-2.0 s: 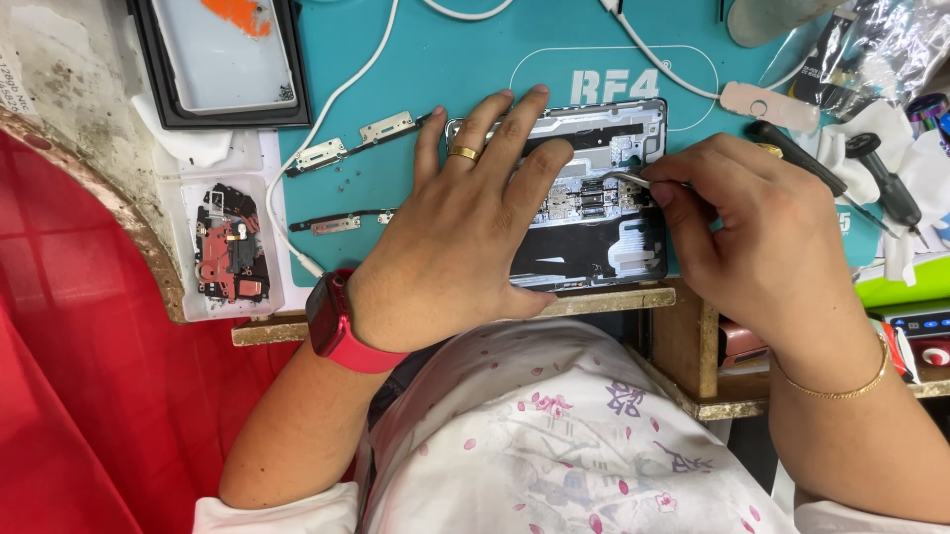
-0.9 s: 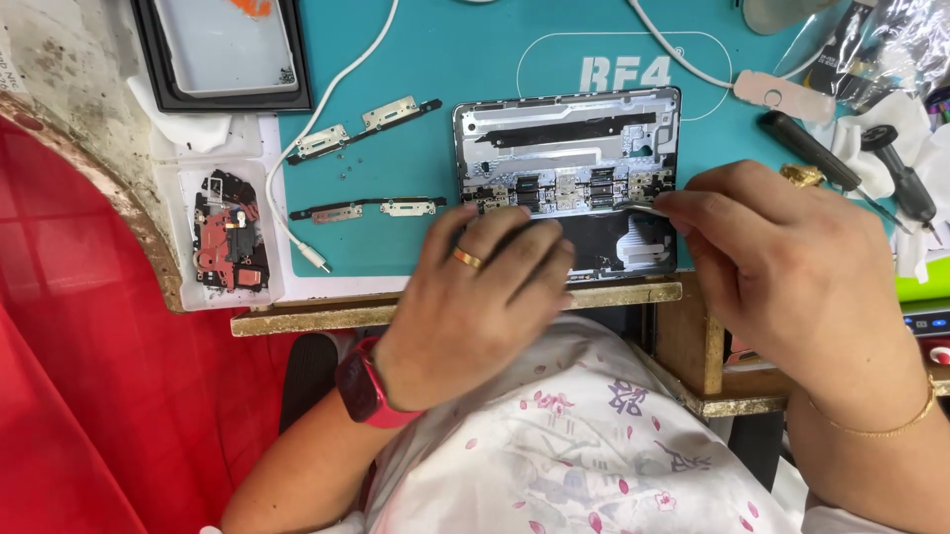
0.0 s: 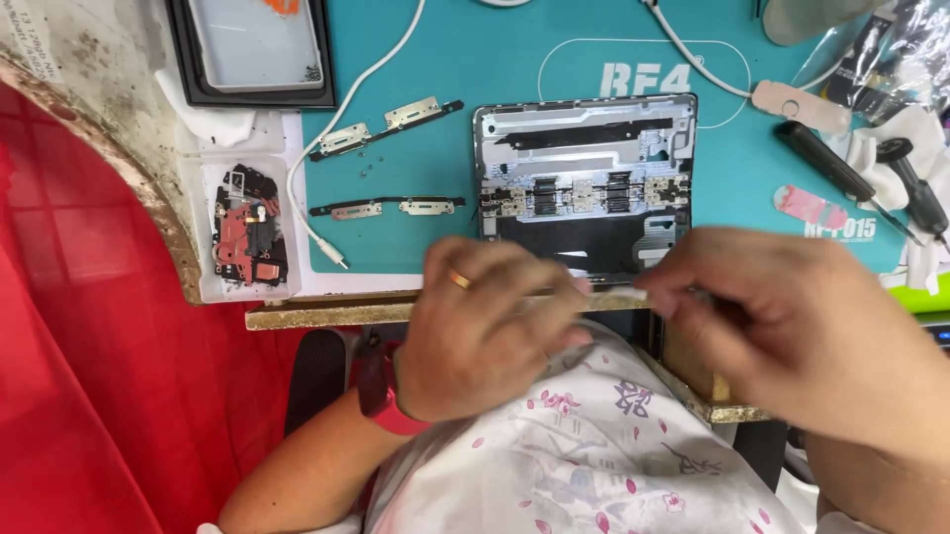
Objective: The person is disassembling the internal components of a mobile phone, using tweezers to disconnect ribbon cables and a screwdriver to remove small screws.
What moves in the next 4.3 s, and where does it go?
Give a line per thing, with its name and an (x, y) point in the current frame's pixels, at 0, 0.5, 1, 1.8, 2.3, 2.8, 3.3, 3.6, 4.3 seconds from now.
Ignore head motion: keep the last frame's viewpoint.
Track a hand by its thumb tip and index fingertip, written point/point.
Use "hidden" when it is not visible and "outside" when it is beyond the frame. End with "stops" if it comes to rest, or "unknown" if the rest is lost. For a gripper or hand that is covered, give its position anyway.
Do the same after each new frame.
curved metal tweezers: (635, 294) (606, 188) (579, 187) (581, 188) (572, 186) (580, 190) (588, 184) (579, 190) (590, 182)
left hand: (585, 328)/(566, 294) (586, 350)/(578, 357) (534, 276)/(530, 261) (529, 271)/(529, 260) (530, 271)/(531, 261) (531, 269)/(531, 258) stops
right hand: (679, 299)/(653, 303) (643, 200)/(616, 188) (615, 207)/(591, 191) (618, 217)/(593, 191) (612, 214)/(588, 191) (609, 202)/(591, 202) (622, 196)/(597, 185) (605, 198)/(586, 193) (621, 192)/(604, 185)

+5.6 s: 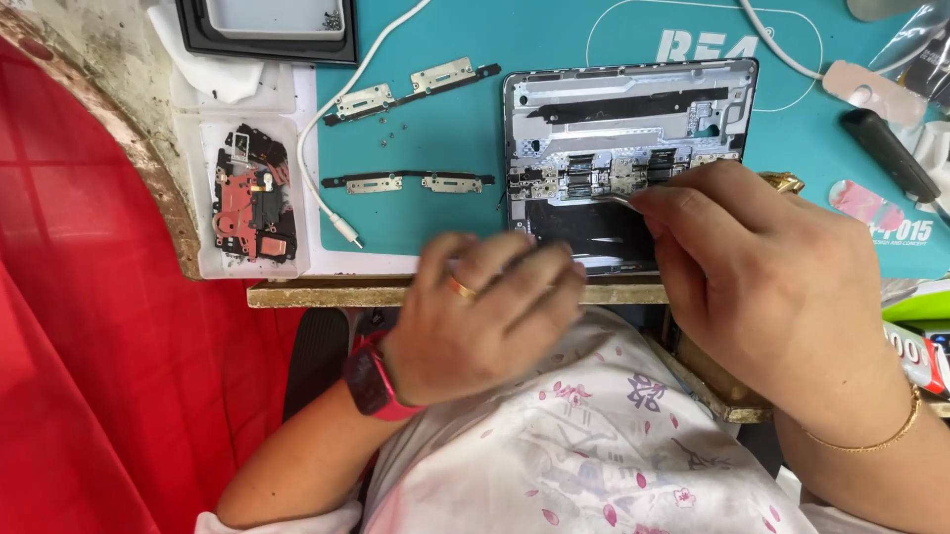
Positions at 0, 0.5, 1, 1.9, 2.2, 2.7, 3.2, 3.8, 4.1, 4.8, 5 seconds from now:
curved metal tweezers: (628, 205) (613, 208) (619, 224) (749, 178) (731, 174) (718, 174) (716, 171) (703, 171) (700, 174) (701, 163) (706, 160)
left hand: (579, 292)/(572, 283) (542, 262)/(556, 257) (550, 273)/(555, 261) (617, 293)/(627, 270) (610, 275)/(617, 222) (610, 266)/(613, 218) stops
right hand: (670, 208)/(642, 203) (657, 224)/(630, 206) (647, 231)/(632, 239) (777, 185)/(764, 173) (759, 177)/(744, 163) (751, 178)/(731, 166) (759, 165)/(728, 162) (737, 166)/(726, 160) (731, 172)/(732, 158) (739, 154)/(733, 148) (743, 151)/(730, 148)

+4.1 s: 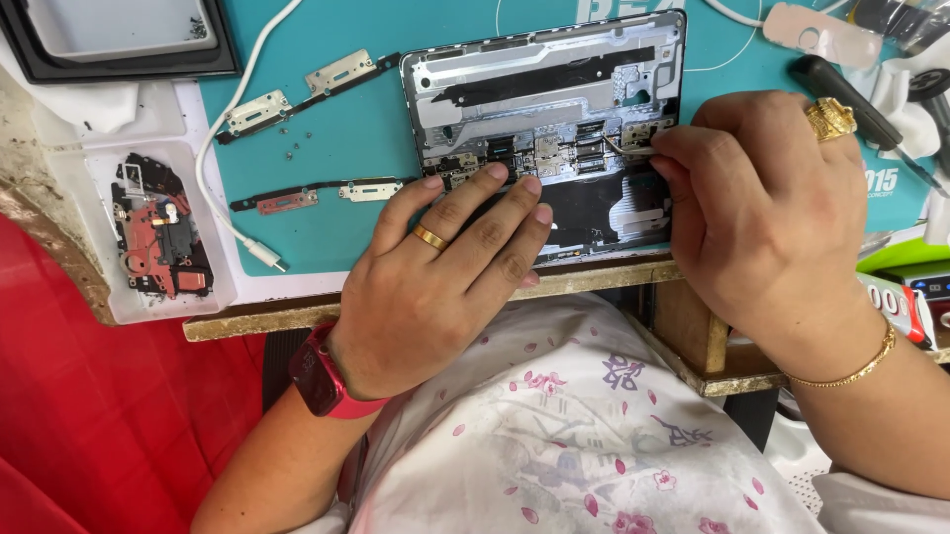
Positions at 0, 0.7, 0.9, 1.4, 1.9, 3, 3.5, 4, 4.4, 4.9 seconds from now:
curved metal tweezers: (641, 151) (639, 140) (643, 136) (662, 137) (646, 134) (877, 140) outside (785, 150) (623, 155) (582, 164)
black ribbon cable: (589, 147) (589, 147) (589, 147) (589, 147) (592, 147) (834, 165) (909, 34) (899, 19) (899, 19) hidden
left hand: (547, 261)/(546, 211) (550, 259)/(545, 210) (549, 259)/(546, 212) (545, 254)/(547, 211) (541, 251)/(550, 211) (543, 252)/(554, 218) (552, 260)/(557, 223) (543, 267)/(553, 227) (512, 273)/(488, 224) (505, 263)/(487, 226)
right hand: (671, 147)/(673, 130) (676, 127)/(671, 120) (680, 123)/(668, 120) (694, 124)/(689, 132) (673, 126)/(669, 136) (890, 138)/(877, 153) outside (826, 142)/(815, 118) (667, 159)/(642, 142) (619, 170)/(604, 152)

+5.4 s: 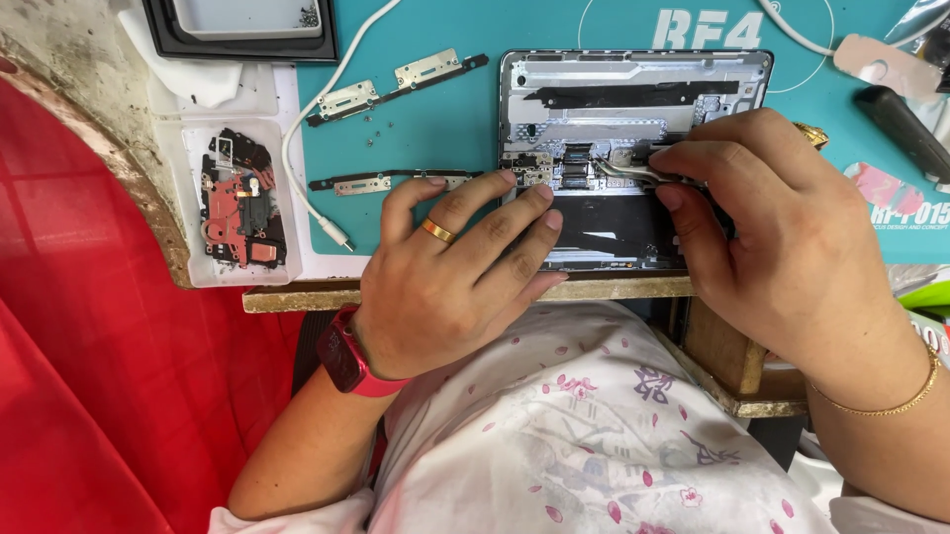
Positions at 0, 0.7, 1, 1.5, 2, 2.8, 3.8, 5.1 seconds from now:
right hand: (680, 179)/(665, 159) (681, 178)/(662, 162) (676, 173)/(659, 157) (679, 176)/(657, 162) (679, 174)/(659, 161) (672, 182)/(660, 169) (678, 175)/(661, 163) (685, 185)/(671, 181)

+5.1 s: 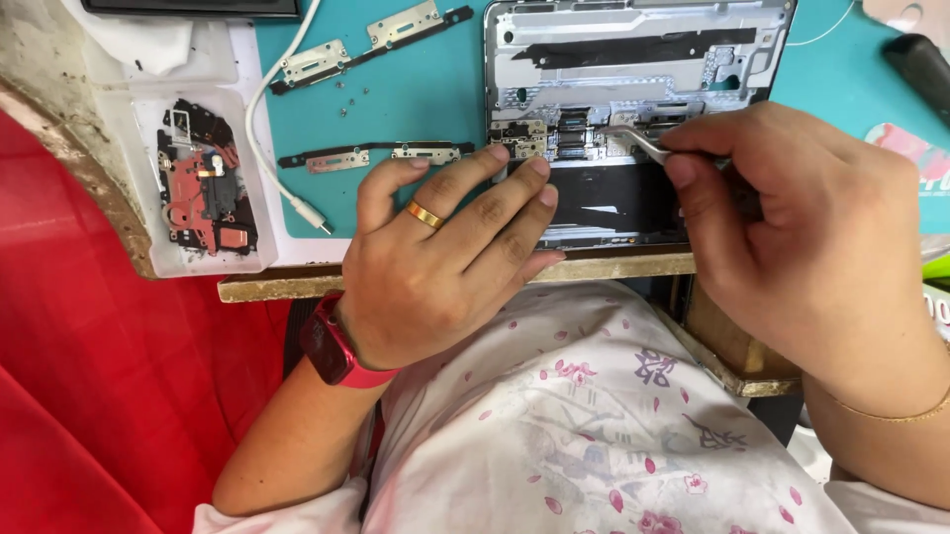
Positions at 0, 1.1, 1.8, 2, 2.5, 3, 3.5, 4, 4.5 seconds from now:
curved metal tweezers: (653, 150) (642, 154) (646, 152) (635, 153) (628, 151) (623, 150) (629, 149) (630, 148) (640, 141)
right hand: (694, 151)/(678, 146) (677, 159)/(663, 165) (680, 162)/(667, 163) (666, 162)/(653, 159) (659, 140)/(641, 153) (651, 135)/(634, 158) (655, 135)/(636, 148) (660, 144)/(639, 153) (675, 135)/(654, 153)

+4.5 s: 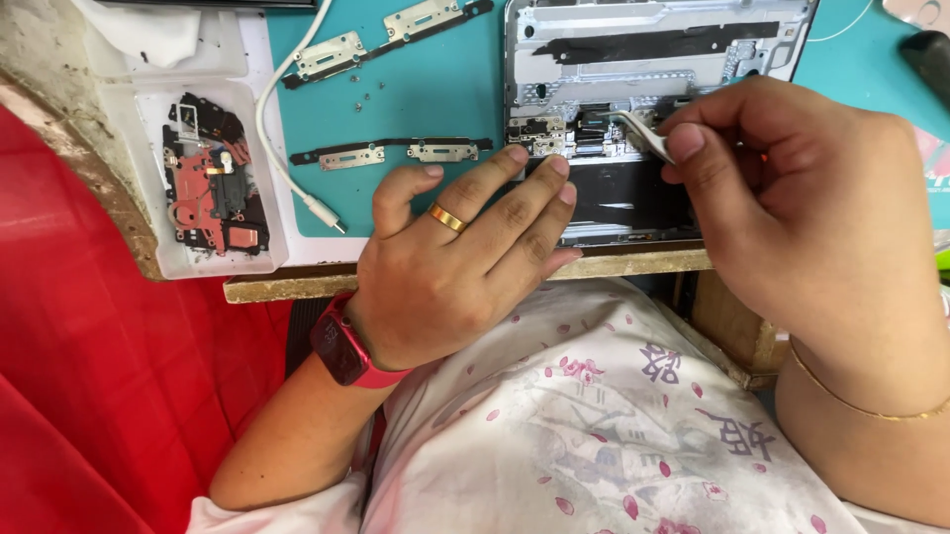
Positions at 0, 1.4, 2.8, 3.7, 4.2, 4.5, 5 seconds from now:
curved metal tweezers: (655, 141) (615, 156) (870, 176) (810, 288) (750, 223) (721, 192) (680, 147)
foldable phone chassis: (644, 126) (644, 126) hidden hidden (704, 144) (637, 155) (644, 147)
black ribbon cable: (592, 128) (592, 128) hidden (718, 147) hidden hidden hidden
right hand: (691, 136)/(669, 153) (659, 144)/(610, 140) (779, 122)/(821, 116) (784, 107)/(776, 131) unknown

